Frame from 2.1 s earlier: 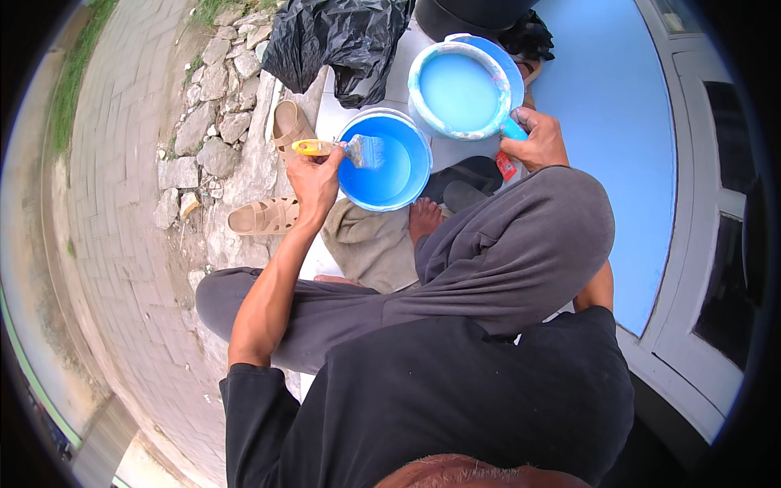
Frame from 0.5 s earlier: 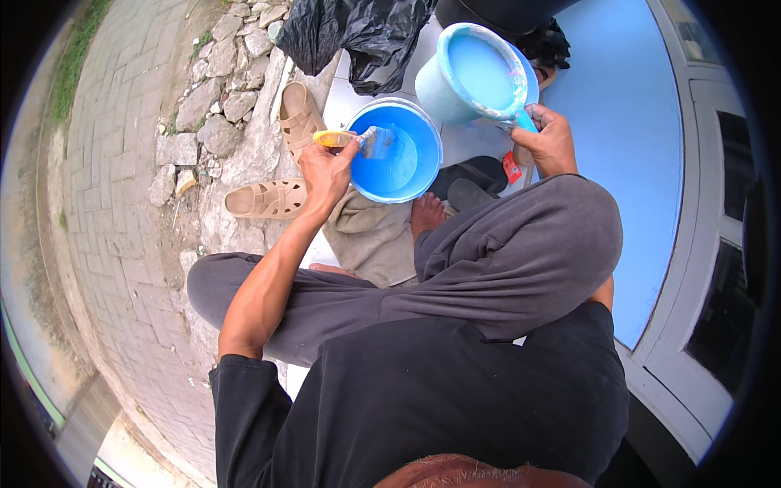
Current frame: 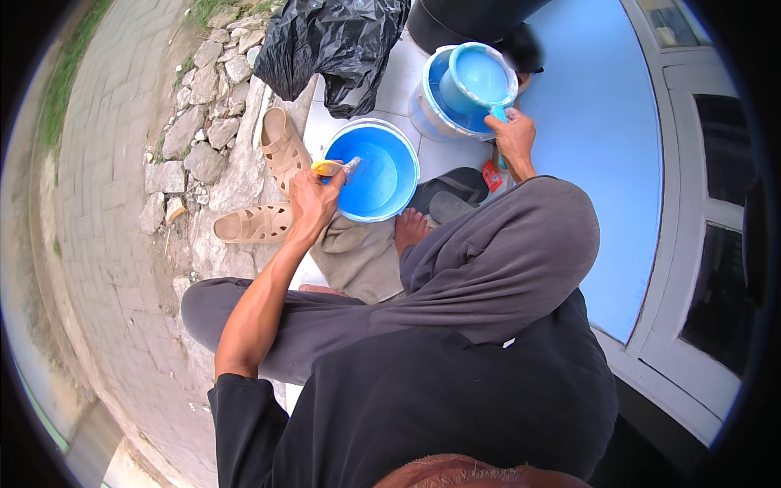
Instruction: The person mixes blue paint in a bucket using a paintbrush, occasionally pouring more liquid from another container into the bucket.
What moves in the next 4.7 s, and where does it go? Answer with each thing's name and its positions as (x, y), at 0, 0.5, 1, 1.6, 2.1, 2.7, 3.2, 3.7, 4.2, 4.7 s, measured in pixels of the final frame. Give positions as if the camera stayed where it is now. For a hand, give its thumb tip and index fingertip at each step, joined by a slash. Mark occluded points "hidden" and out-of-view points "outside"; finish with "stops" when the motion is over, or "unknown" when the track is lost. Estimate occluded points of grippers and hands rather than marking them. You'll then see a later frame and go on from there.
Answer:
yellow-handled paintbrush: (342, 167) (342, 169) (340, 168) (354, 170) (354, 155) (370, 173) (375, 195) (353, 164) (342, 165) (362, 188)
light blue plastic scoop with handle: (478, 81) (467, 79) stops
left hand: (343, 173)/(340, 168) (345, 171)/(340, 168) (342, 173)/(338, 167) (363, 175)/(350, 174) (328, 159)/(312, 148) (328, 167)/(324, 167) (326, 167)/(324, 165) (326, 166)/(323, 169) stops
right hand: (488, 117)/(494, 116) (473, 111)/(482, 114) (473, 111)/(488, 111) (364, 176)/(355, 160) (368, 154)/(366, 147) (383, 176)/(381, 172) (385, 189)/(383, 183) (364, 160)/(361, 155) (358, 170)/(359, 164) (371, 182)/(370, 175)

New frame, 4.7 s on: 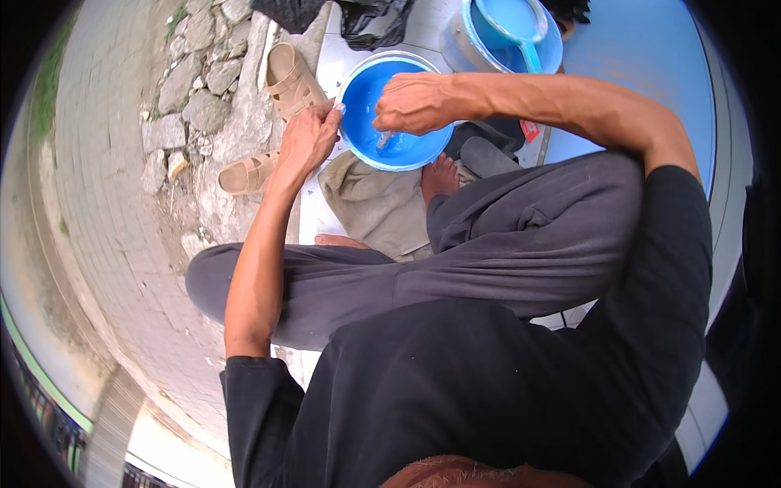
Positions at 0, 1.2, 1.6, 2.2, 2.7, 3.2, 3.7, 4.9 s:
yellow-handled paintbrush: (387, 133) (407, 116) (372, 100) (393, 135) (381, 114) (378, 101) (387, 93) (366, 115)
left hand: (342, 106)/(338, 115) (351, 104)/(349, 108) (345, 106)/(343, 97) (342, 105)/(339, 112) stops
right hand: (397, 126)/(396, 118) (416, 104)/(413, 100) (397, 106)/(386, 97) (410, 122)/(398, 119) (392, 110)/(391, 105) (389, 94)/(390, 86) (398, 95)/(403, 91) (386, 116)/(383, 110)

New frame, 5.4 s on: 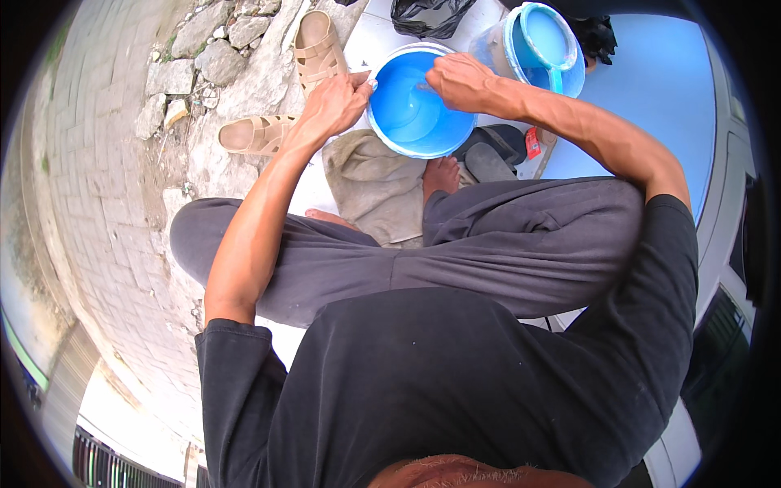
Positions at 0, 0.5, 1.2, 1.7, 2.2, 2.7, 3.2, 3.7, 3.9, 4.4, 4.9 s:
yellow-handled paintbrush: (428, 85) (407, 120) (396, 102) (420, 72) (425, 116) (398, 101) (411, 72) (429, 94) (406, 75) (424, 85) (423, 115)
right hand: (440, 87)/(443, 85) (423, 115)/(422, 111) (415, 104)/(411, 98) (429, 76)/(434, 71) (432, 107)/(431, 99) (414, 100)/(413, 95) (425, 75)/(424, 70) (435, 86)/(434, 82) (422, 78)/(422, 74) (430, 81)/(427, 75) (429, 103)/(431, 98)

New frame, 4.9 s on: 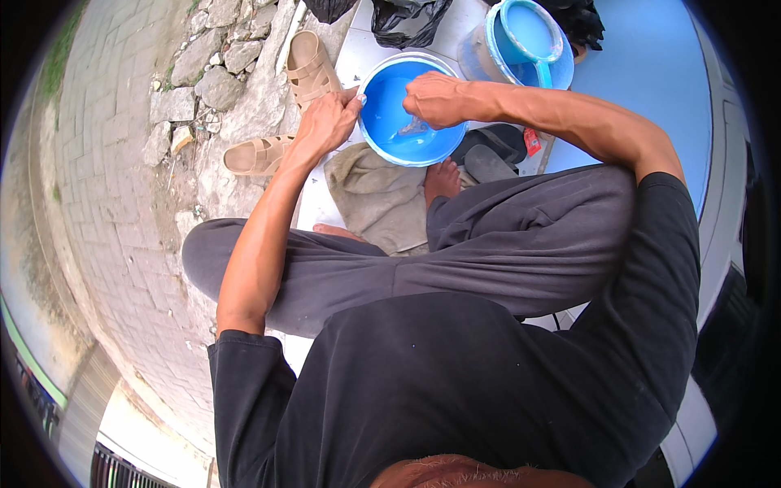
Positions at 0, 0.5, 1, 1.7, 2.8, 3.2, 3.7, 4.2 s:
yellow-handled paintbrush: (416, 123) (392, 115) (395, 89) (391, 97) (409, 91) (406, 122) (389, 109) (391, 90)
right hand: (421, 111)/(422, 106) (409, 110)/(410, 105) (408, 90)/(407, 84) (406, 97)/(404, 90) (417, 91)/(419, 87) (410, 110)/(411, 104) (404, 103)/(402, 98) (407, 92)/(407, 87)

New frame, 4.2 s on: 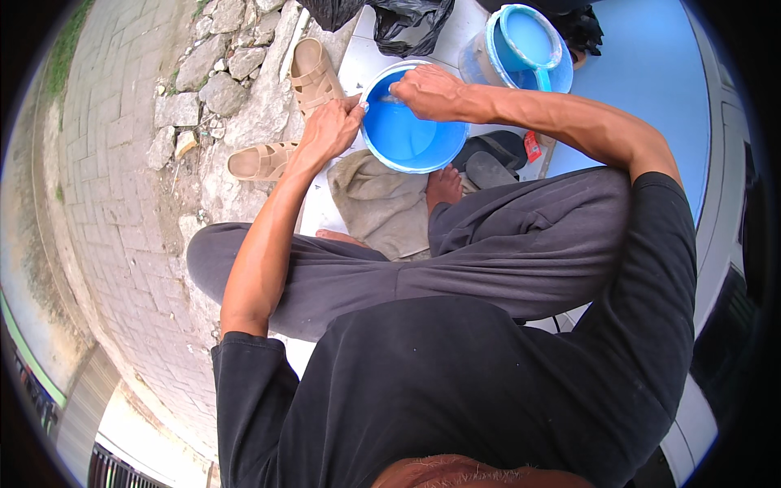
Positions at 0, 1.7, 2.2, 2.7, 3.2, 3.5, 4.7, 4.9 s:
yellow-handled paintbrush: (394, 98) (413, 97) (420, 115) (409, 129) (395, 113) (415, 106) (418, 116) (393, 96)
right hand: (410, 100)/(410, 95) (418, 97)/(420, 93) (421, 107)/(422, 101) (414, 116)/(416, 112) (409, 111)/(406, 105) (419, 101)/(419, 97) (421, 109)/(419, 102) (410, 101)/(407, 96)

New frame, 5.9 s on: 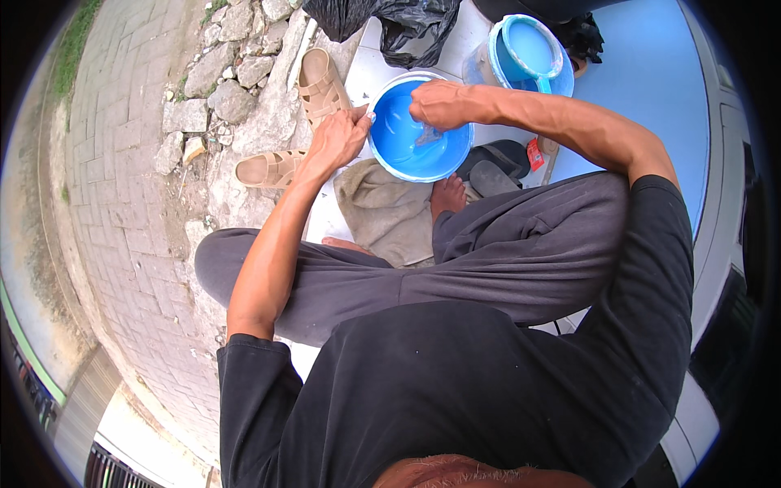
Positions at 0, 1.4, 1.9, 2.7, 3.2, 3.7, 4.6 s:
yellow-handled paintbrush: (428, 132) (411, 105) (424, 126) (401, 104) (406, 101) (425, 95) (430, 91)
left hand: (371, 115)/(371, 114) (371, 115)/(371, 113) (370, 113)/(365, 119) (370, 113)/(363, 122) (369, 110)/(360, 122) (329, 93)/(321, 104) (328, 92)/(322, 103)
right hand: (424, 119)/(424, 113) (419, 108)/(418, 104) (423, 116)/(424, 111) (411, 109)/(411, 104) (416, 93)/(407, 87) (446, 78)/(433, 69) (448, 73)/(435, 64)

